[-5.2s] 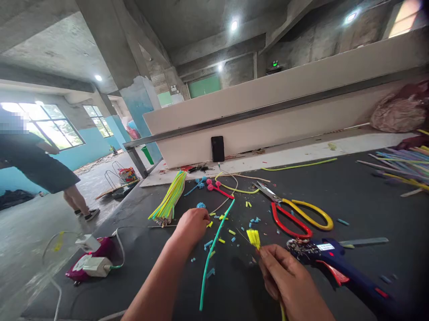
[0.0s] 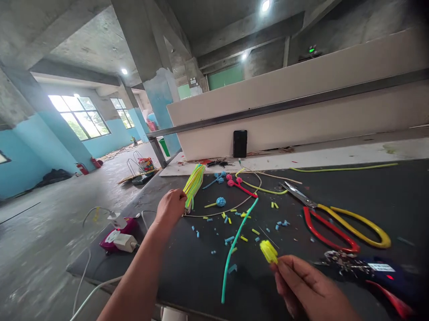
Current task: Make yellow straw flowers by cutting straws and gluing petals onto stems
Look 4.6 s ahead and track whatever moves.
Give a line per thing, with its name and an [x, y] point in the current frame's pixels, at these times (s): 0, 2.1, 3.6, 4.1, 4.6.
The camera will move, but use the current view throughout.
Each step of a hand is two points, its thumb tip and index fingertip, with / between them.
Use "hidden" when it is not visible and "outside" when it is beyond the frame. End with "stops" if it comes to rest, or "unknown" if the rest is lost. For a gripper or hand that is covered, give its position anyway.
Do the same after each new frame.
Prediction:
long yellow straw: hidden hidden hidden outside [203, 268]
left hand: [183, 197]/[185, 199] [176, 207]/[174, 202] unknown

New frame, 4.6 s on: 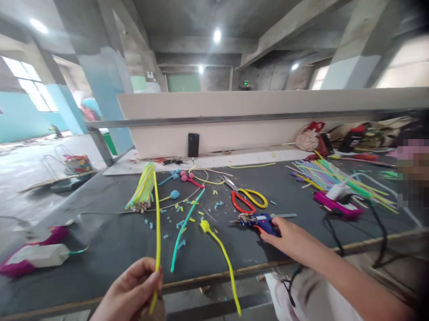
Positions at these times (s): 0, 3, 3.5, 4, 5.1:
long yellow straw: [158, 239] [146, 225] [143, 225] [154, 214] [148, 210]
red and yellow handled scissors: [241, 194] hidden hidden [236, 220] [236, 222]
left hand: [167, 269]/[162, 273] [197, 206]/[193, 208] [198, 206]/[193, 208] [195, 204]/[193, 206] [180, 202]/[177, 206]

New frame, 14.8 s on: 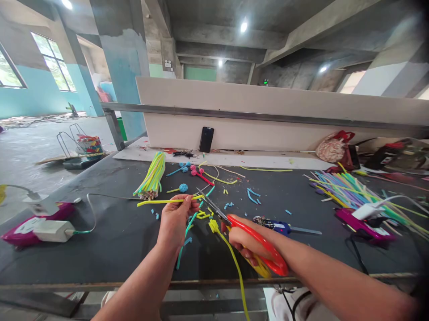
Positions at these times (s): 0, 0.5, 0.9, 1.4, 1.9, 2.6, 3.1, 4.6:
long yellow straw: [171, 201] [178, 204] [182, 205] [183, 206] [183, 205] [180, 203] [186, 204] [190, 202]
left hand: [193, 197]/[191, 198] [195, 199]/[193, 200] [199, 202]/[195, 204] [201, 202]/[196, 205] [198, 201]/[195, 203] stops

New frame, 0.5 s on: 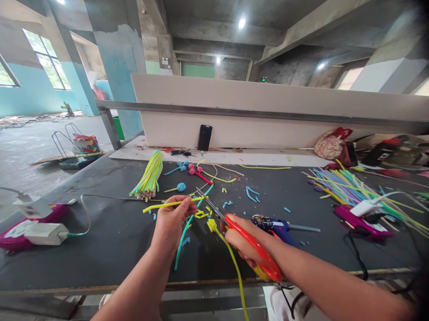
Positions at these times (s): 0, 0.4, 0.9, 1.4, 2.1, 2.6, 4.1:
long yellow straw: [175, 203] [179, 205] [180, 206] [180, 205] [177, 202] [183, 204] [187, 201]

